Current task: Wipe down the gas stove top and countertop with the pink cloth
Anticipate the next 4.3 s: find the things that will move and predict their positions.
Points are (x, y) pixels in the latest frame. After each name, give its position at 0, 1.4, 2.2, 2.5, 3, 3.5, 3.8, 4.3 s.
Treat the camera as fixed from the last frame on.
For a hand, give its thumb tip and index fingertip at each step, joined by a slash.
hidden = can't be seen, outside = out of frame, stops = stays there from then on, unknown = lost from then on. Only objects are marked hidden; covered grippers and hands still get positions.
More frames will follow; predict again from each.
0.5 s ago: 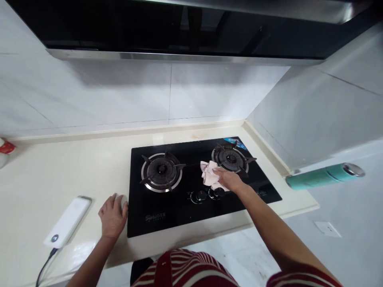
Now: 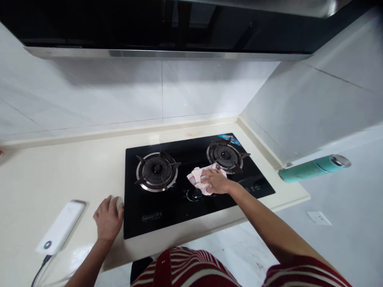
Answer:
pink cloth: (204, 179) (201, 211) (193, 172) (210, 176) (250, 179) (260, 182) (245, 190) (169, 217)
right hand: (208, 189)/(201, 185) (199, 225)/(193, 210) (189, 177)/(186, 169) (209, 178)/(207, 176) (248, 173)/(247, 169) (258, 176)/(266, 177) (239, 190)/(248, 190) (162, 231)/(169, 219)

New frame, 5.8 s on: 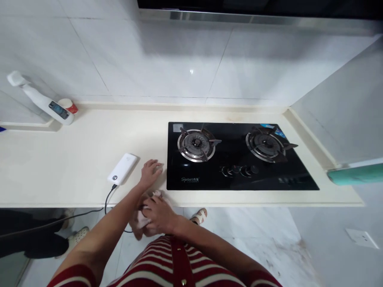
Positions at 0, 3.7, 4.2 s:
pink cloth: (147, 214) (143, 195) (147, 197)
left hand: (160, 169)/(161, 165) (136, 193)/(137, 183) (131, 200)/(136, 194)
right hand: (145, 226)/(145, 214) (170, 192)/(169, 183) (152, 205)/(147, 197)

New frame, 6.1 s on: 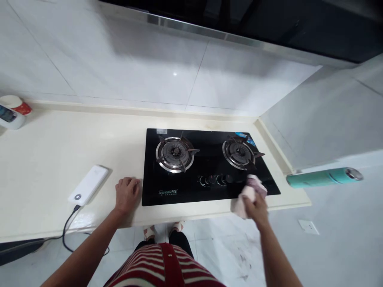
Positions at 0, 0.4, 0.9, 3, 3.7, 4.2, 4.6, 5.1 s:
pink cloth: (248, 197) (211, 201) (241, 186) (155, 138) (184, 149) (205, 157) (204, 165) (195, 175)
right hand: (246, 197)/(249, 194) (206, 201)/(207, 197) (234, 176)/(232, 175) (158, 144)/(154, 146) unknown

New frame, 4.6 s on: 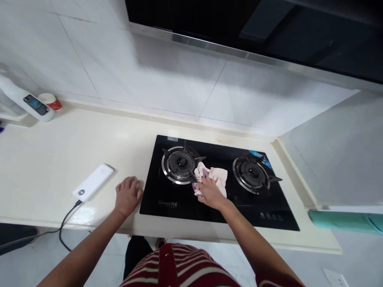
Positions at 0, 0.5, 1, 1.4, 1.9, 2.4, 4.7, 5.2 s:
pink cloth: (211, 180) (199, 189) (195, 203) (231, 168) (222, 175) (214, 175) (288, 275) (168, 226)
right hand: (199, 196)/(197, 189) (190, 209)/(186, 204) (206, 198)/(204, 193) (244, 165)/(245, 156) (217, 177)/(219, 164) (210, 175)/(215, 169) (281, 263)/(288, 251) (160, 236)/(167, 217)

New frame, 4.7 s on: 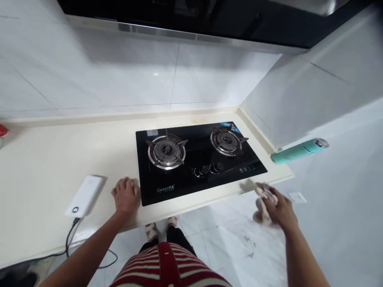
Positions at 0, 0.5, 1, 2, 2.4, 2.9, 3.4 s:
pink cloth: (266, 204) (171, 208) (199, 240) (133, 188) (135, 182) (136, 136) (141, 137)
left hand: (136, 185)/(134, 181) (138, 187)/(135, 180) (137, 188)/(137, 184) (146, 193)/(139, 181) (148, 187)/(148, 176) (147, 134)/(147, 131) (152, 142)/(154, 141)
right hand: (260, 199)/(263, 188) (167, 218)/(169, 201) (187, 229)/(180, 219) (158, 185)/(154, 179) (178, 179)/(178, 174) stops

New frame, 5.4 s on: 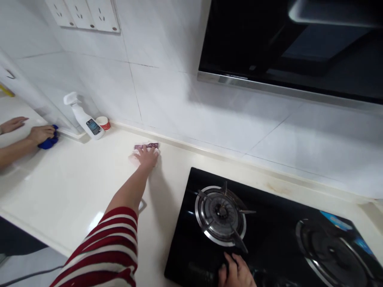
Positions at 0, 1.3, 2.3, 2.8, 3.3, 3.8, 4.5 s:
pink cloth: (145, 152) (160, 215) (193, 276) (184, 254) outside (156, 264) outside
left hand: (160, 152)/(157, 148) (170, 231)/(175, 221) (184, 243)/(187, 248) (153, 237)/(159, 237) (155, 244)/(160, 243) (150, 236)/(154, 225) (175, 249)/(178, 243)
right hand: (224, 265)/(225, 254) (226, 267)/(227, 255) (228, 267)/(226, 255) (151, 263)/(163, 235) (232, 282)/(240, 270) outside/(127, 262) outside

